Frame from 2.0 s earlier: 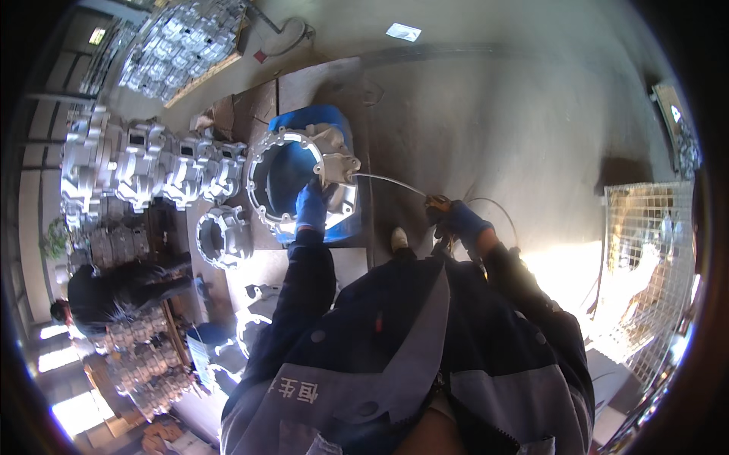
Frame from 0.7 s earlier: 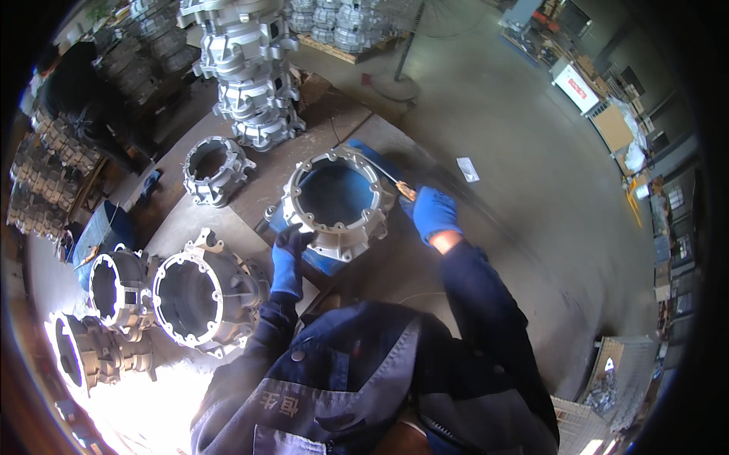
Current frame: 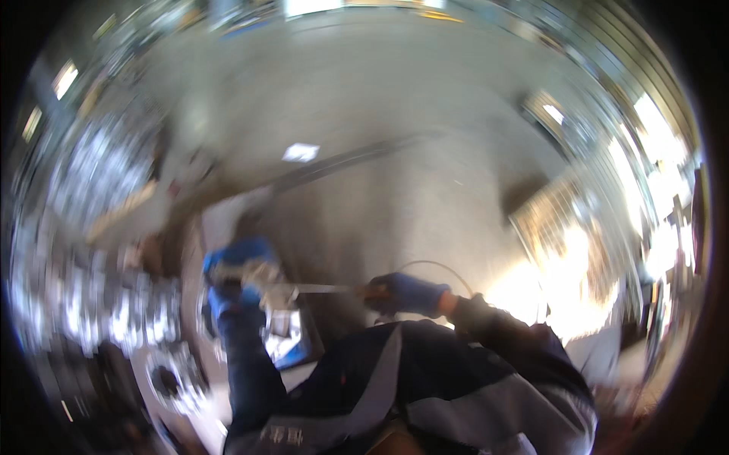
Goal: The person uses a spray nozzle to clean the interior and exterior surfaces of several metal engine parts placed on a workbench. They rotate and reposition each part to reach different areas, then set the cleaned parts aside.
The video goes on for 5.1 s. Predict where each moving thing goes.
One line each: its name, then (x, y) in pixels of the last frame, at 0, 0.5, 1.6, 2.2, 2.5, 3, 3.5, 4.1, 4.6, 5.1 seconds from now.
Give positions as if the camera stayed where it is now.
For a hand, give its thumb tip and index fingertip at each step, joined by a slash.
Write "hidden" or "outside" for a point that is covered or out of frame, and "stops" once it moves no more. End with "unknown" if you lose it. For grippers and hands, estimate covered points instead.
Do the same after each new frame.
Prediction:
orange air blow gun with long nozzle: (370, 292) (405, 267) (311, 271) (329, 291) (354, 288) (337, 309) (336, 295) (312, 275) (296, 276) (299, 266)
round cast aluminium housing: (253, 305) (234, 294) (220, 305) stops
left hand: (207, 258)/(206, 248) (214, 240)/(211, 228) (182, 290)/(171, 274) (187, 271)/(168, 267) (177, 266)/(174, 268) (169, 270)/(171, 274) (172, 271)/(173, 271) (171, 273)/(169, 264) (172, 274)/(172, 268) (171, 276)/(175, 273)
right hand: (371, 302)/(364, 295) (406, 277)/(403, 264) (311, 282)/(316, 285) (326, 298)/(332, 300) (363, 304)/(354, 299) (352, 320)/(344, 308) (344, 315)/(335, 299) (313, 291)/(305, 280) (303, 289)/(300, 283) (297, 282)/(291, 279)

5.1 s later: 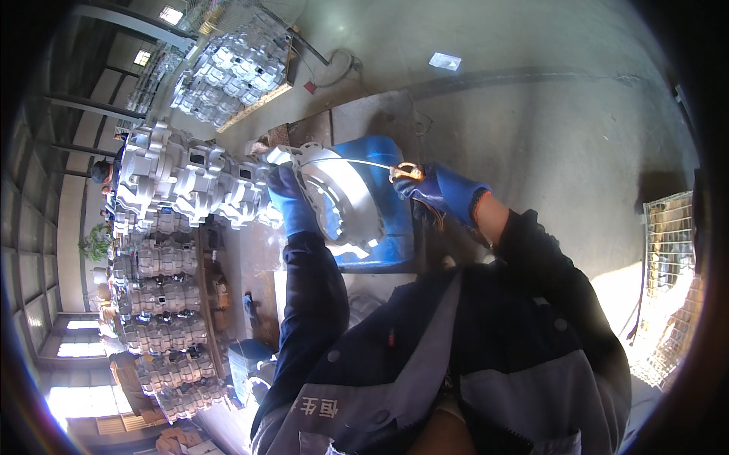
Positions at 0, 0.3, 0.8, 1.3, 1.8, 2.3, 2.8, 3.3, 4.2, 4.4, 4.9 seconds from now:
orange air blow gun with long nozzle: (404, 172) (404, 170) (378, 158) (387, 148) (388, 148) (385, 147) (382, 146) (389, 148) (404, 166) (408, 169) (411, 167)
right hand: (398, 188)/(395, 184) (393, 183)/(392, 182) (371, 167)/(365, 158) (378, 161)/(380, 164) (379, 160)/(382, 162) (374, 158)/(377, 158) (371, 159)/(373, 153) (375, 157)/(376, 152) (395, 175)/(401, 183) (400, 179)/(407, 186) (401, 177)/(407, 185)

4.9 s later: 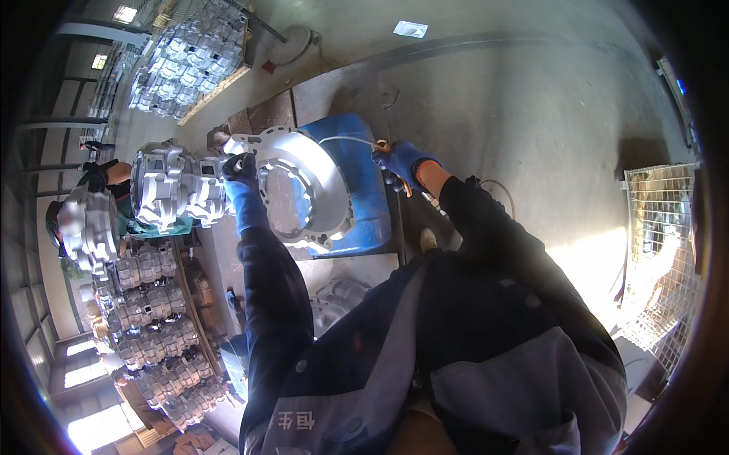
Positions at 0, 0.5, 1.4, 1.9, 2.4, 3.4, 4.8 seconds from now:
orange air blow gun with long nozzle: (382, 147) (378, 145) (452, 230) (444, 247) (432, 231) (394, 213) (392, 178)
left hand: (248, 156)/(240, 155) (248, 155)/(241, 155) (259, 155)/(246, 154) (264, 152)/(254, 152) (249, 158)/(248, 149) (239, 165)/(246, 151) (248, 160)/(251, 162)
right hand: (372, 159)/(380, 166) (368, 157)/(377, 168) (451, 249)/(445, 243) (454, 267)/(442, 250) (432, 257)/(421, 245) (396, 229)/(391, 211) (378, 189)/(385, 199)

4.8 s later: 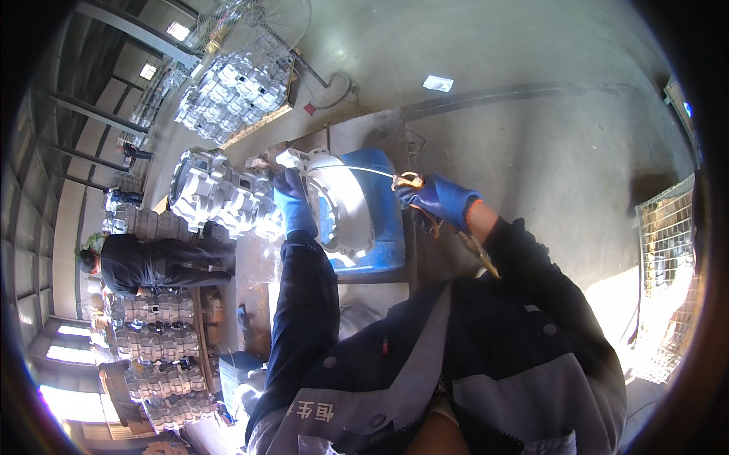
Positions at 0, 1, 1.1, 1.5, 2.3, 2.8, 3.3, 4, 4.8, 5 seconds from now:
orange air blow gun with long nozzle: (407, 181) (402, 159) (393, 160) (397, 158) (395, 162) (397, 159) (398, 168) (411, 177) (418, 191) (434, 208)
left hand: (291, 168)/(293, 172) (306, 171)/(297, 172) (304, 173)/(297, 175) (306, 173)/(297, 174) (304, 173)/(295, 174) (308, 170)/(298, 171) (297, 178)/(289, 178) stops
right hand: (395, 187)/(401, 201) (391, 167)/(395, 172) (383, 167)/(384, 171) (390, 165)/(393, 173) (385, 169)/(387, 177) (387, 168)/(393, 175) (389, 177)/(392, 183) (402, 186)/(406, 195) (411, 199)/(419, 208) (426, 215)/(432, 223)

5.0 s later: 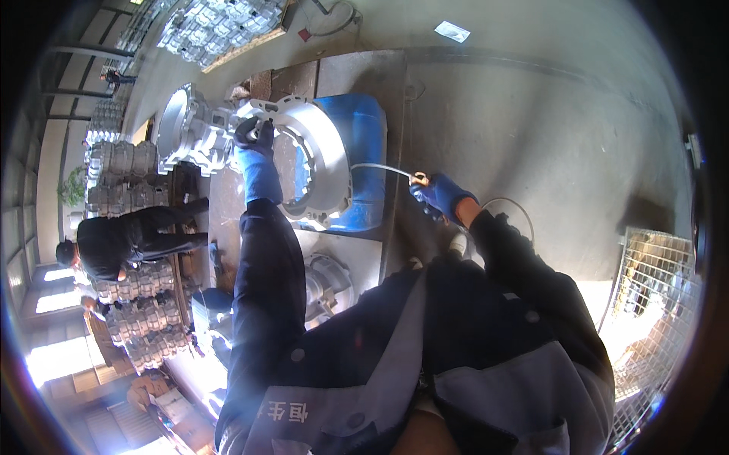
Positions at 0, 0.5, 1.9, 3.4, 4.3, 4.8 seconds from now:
orange air blow gun with long nozzle: (419, 180) (444, 213) (410, 105) (371, 93) (393, 102) (333, 108)
round cast aluminium housing: (298, 160) (298, 162) (290, 162) (309, 171) (312, 175) (298, 169)
left hand: (266, 123)/(254, 119) (239, 151)/(238, 152) (260, 151)/(270, 141) (299, 209)/(292, 207) (319, 223)/(318, 217) (315, 216)/(317, 212)
right hand: (409, 187)/(414, 196) (443, 221)/(436, 223) (406, 114)/(406, 115) (373, 104)/(369, 109) (390, 118)/(382, 108) (330, 119)/(328, 117)

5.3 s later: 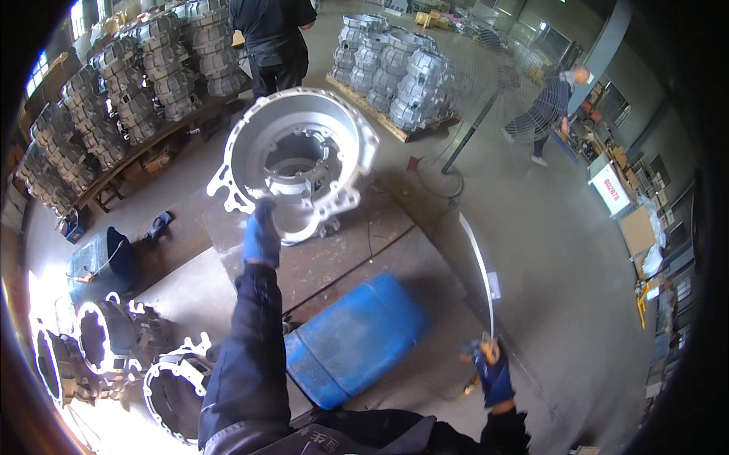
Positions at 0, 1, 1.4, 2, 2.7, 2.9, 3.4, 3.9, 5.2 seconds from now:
orange air blow gun with long nozzle: (489, 347) (436, 357) (422, 364) (465, 397) (465, 450) (463, 431) (412, 365) (441, 428) (410, 447)
round cast aluminium housing: (298, 162) (290, 140) stops
round cast aluminium housing: (182, 392) (182, 392) (190, 398) (187, 370) (370, 340) (366, 340) (369, 361) (369, 361) (361, 358)
left hand: (269, 214)/(273, 204) (279, 342)/(266, 331) (212, 372)/(196, 374) (160, 365)/(158, 346) (369, 375)/(366, 362) (364, 373)/(365, 359) (306, 414)/(300, 398) (301, 418)/(298, 404) (365, 373)/(351, 358)
right hand: (476, 351)/(476, 340) (428, 365)/(425, 352) (417, 369)/(412, 355) (459, 401)/(459, 389) outside/(461, 448) (455, 439)/(462, 430) (406, 378)/(418, 365) (435, 437)/(445, 428) (402, 452)/(407, 451)

